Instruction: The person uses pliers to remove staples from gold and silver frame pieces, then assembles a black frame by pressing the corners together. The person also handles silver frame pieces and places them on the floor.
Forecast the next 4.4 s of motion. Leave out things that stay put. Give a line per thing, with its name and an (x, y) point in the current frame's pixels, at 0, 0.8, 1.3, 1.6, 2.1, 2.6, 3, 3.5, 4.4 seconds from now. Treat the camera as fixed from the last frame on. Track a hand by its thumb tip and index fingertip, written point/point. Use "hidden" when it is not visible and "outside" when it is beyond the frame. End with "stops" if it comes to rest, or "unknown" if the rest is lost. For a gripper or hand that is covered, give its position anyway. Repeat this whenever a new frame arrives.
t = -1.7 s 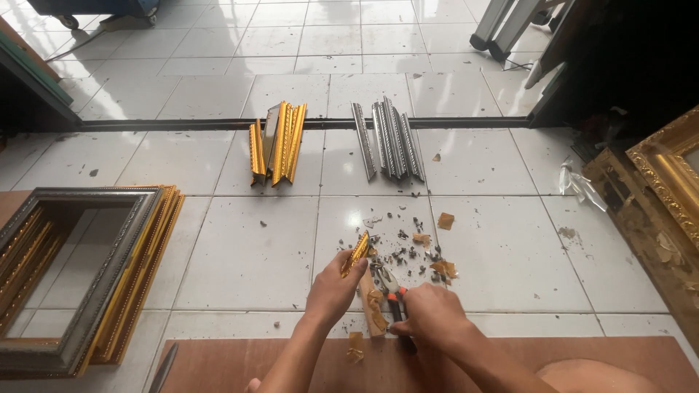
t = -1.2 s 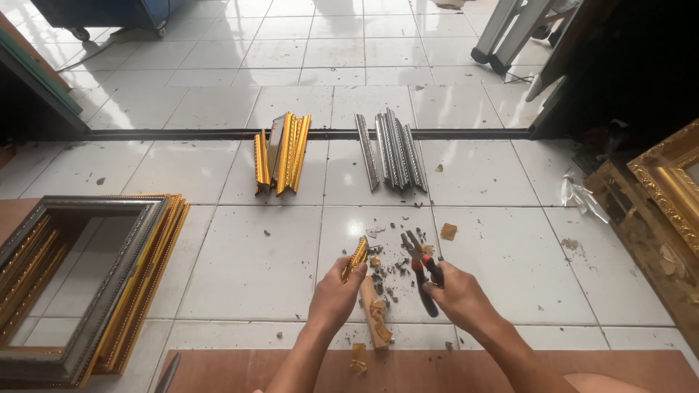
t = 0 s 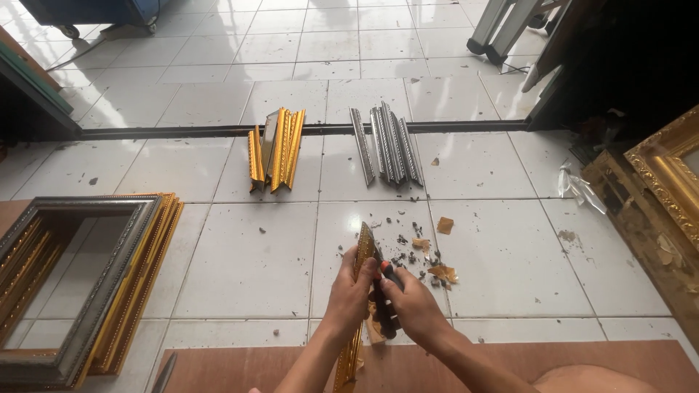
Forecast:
gold frame molding piece: (356, 300) (316, 270) (300, 267) (298, 267) (297, 271) (309, 275) (310, 274) (322, 276) (318, 274)
pliers with black and orange handles: (383, 271) (399, 272) (380, 291) (380, 294) (372, 296) (376, 289) (390, 292) (387, 305) (387, 305)
left hand: (372, 256)/(365, 245) (300, 250)/(291, 249) (289, 248)/(272, 256) (288, 249)/(268, 254) (285, 255)/(273, 262) (292, 254)/(282, 258) (295, 257)/(285, 263) (319, 255)/(294, 255) (311, 252)/(288, 256)
right hand: (383, 277)/(375, 271) (405, 290)/(409, 287) (391, 306)/(399, 309) (393, 313)/(397, 311) (373, 303)/(375, 311) (391, 273)/(388, 298) (397, 306)/(408, 294) (386, 269)/(382, 271) (376, 289)/(374, 291)

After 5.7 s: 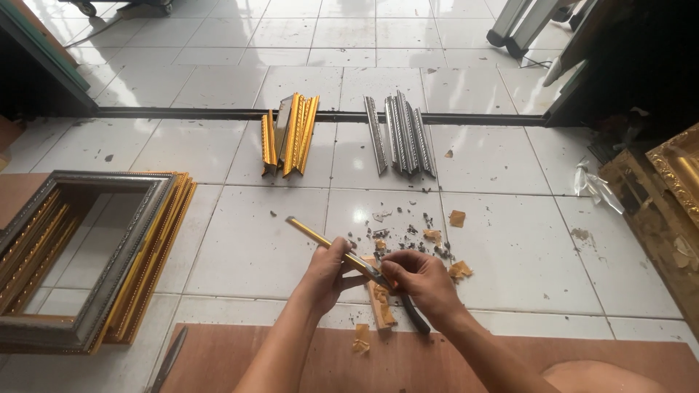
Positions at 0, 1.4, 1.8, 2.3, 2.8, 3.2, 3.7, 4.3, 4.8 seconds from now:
gold frame molding piece: (337, 251) (328, 237) (327, 241) (331, 239) (365, 253) (335, 262) (344, 262) (343, 255) (350, 247)
left hand: (349, 248)/(351, 251) (352, 230)/(334, 235) (349, 225)/(333, 232) (358, 229)/(340, 230) (385, 265)/(377, 248) (337, 234)/(355, 246) (327, 234)/(364, 245) (347, 253)/(346, 247) (358, 242)/(349, 243)
right hand: (382, 267)/(379, 265) (382, 288)/(383, 275) (374, 278)/(367, 263) (383, 265)/(380, 273) (409, 247)/(411, 253) (481, 233)/(477, 242) (403, 241)/(413, 268) (400, 251)/(412, 281) (371, 290)/(364, 279)

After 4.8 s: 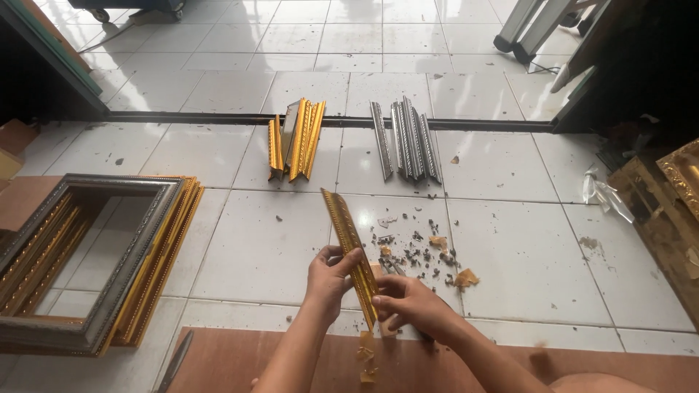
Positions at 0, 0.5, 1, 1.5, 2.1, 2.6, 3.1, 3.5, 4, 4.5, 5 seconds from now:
gold frame molding piece: (351, 255) (348, 205) (287, 141) stops
pliers with black and orange handles: (403, 290) (403, 290) (403, 290) (403, 290) (403, 290) (403, 290) (417, 277) (472, 240) (485, 229) (516, 235) (511, 239)
small wooden block: (383, 300) (383, 300) (383, 300) (379, 298) (401, 292) (472, 282) (471, 276) stops
scrap of brown tape: (366, 346) (366, 346) (366, 346) (366, 346) (366, 346) (379, 312) (413, 315) stops
left hand: (359, 250)/(350, 251) (289, 253)/(323, 251) (302, 254)/(337, 247) (294, 249)/(336, 245) (370, 346)/(348, 320) (379, 305)/(384, 287) (365, 270)/(322, 259) (338, 224)/(308, 213) (454, 258)/(446, 230) (461, 237)/(459, 206) (468, 264)/(479, 244)
right hand: (372, 300)/(365, 288) (344, 242)/(342, 235) (291, 159)/(295, 156) (369, 293)/(389, 267) (400, 291)/(398, 275) (484, 285)/(475, 277) (414, 301)/(423, 288) (458, 259)/(457, 253) (472, 241)/(467, 232) (499, 240)/(497, 229) (493, 246)/(499, 230)

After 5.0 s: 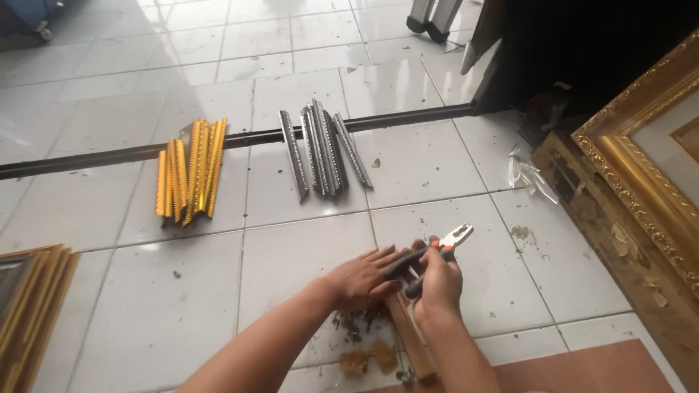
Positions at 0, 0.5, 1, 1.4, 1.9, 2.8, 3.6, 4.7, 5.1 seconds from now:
pliers with black and orange handles: (440, 249) (357, 299) (423, 290) (419, 295) (401, 263) (432, 260) (339, 332) (333, 350) (333, 350)
silver picture frame with black back: (9, 284) (9, 284) (9, 284) (9, 284) (9, 284) (9, 284) (9, 284) (9, 284) outside
left hand: (400, 284)/(413, 255) (340, 333)/(334, 314) outside outside/(393, 373) (366, 313)/(312, 309) (377, 288)/(350, 259) (259, 282)/(272, 317) outside outside
right hand: (423, 261)/(428, 240) (338, 333)/(343, 321) (421, 316)/(417, 305) (411, 310)/(416, 303) (400, 270)/(399, 269) (431, 262)/(425, 262) (337, 343)/(338, 328) outside outside/(17, 391)

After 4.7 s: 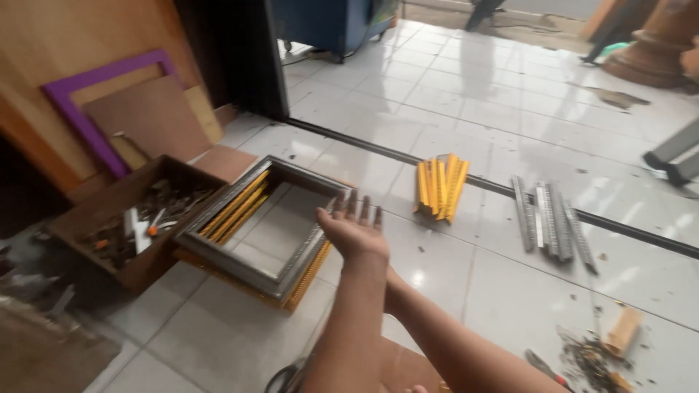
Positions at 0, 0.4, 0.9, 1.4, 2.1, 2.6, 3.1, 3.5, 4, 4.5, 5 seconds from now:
pliers with black and orange handles: (555, 377) (555, 377) (555, 377) (555, 377) (555, 377) (555, 377) (547, 376) (574, 385) (568, 354) (550, 351) (554, 348)
silver picture frame with black back: (265, 224) (273, 225) (378, 219) (550, 277) (569, 241) (471, 278) (428, 277) (444, 282) (459, 279) (476, 272) (478, 268)
left hand: (314, 209)/(341, 191) (317, 206)/(338, 188) (423, 212)/(448, 203) (530, 310)/(526, 338) (594, 294)/(559, 273) (423, 222)/(433, 256) (429, 282)/(430, 288) (436, 270)/(448, 296) (449, 259)/(463, 293) (474, 261)/(484, 299) (478, 262)/(486, 299)
right hand: (367, 260)/(362, 266) (357, 256)/(347, 264) (467, 248)/(445, 252) (648, 342)/(611, 335) (615, 322)/(604, 301) (548, 352)/(541, 332) outside outside (557, 372)/(575, 384) (539, 365)/(528, 372) (552, 376)/(530, 349)

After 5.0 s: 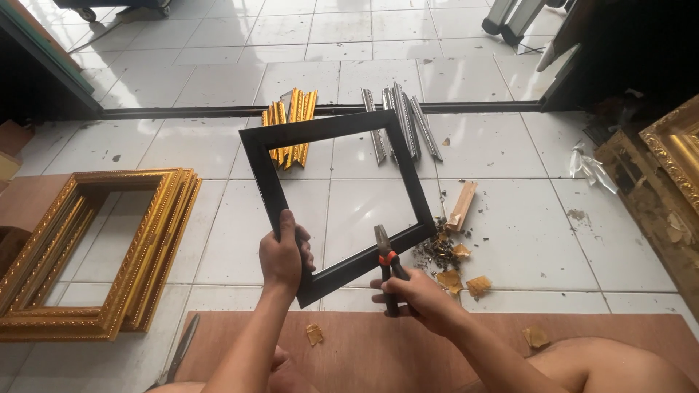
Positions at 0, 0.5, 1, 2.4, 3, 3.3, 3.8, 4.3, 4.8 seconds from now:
pliers with black and orange handles: (387, 258) (395, 261) (382, 257) (462, 211) (454, 220) (404, 250) (383, 263) (381, 277) (395, 238)
silver picture frame with black back: (336, 201) (336, 201) (341, 199) (353, 185) (314, 207) (310, 213) (321, 210) (324, 222) (318, 213)
left hand: (285, 210)/(307, 242) (284, 209)/(306, 241) (288, 210)/(308, 244) (367, 248)/(369, 276) (241, 206)/(279, 227) (247, 207)/(280, 227) (261, 192)/(290, 218) (267, 205)/(291, 226) (260, 197)/(288, 221)
right hand: (386, 285)/(379, 263) (385, 266)/(375, 271) (381, 252)/(362, 269) (429, 224)/(439, 213) (430, 216)/(435, 222) (389, 261)/(402, 278) (375, 269)/(373, 258) (377, 278)/(374, 274) (379, 250)/(387, 244)

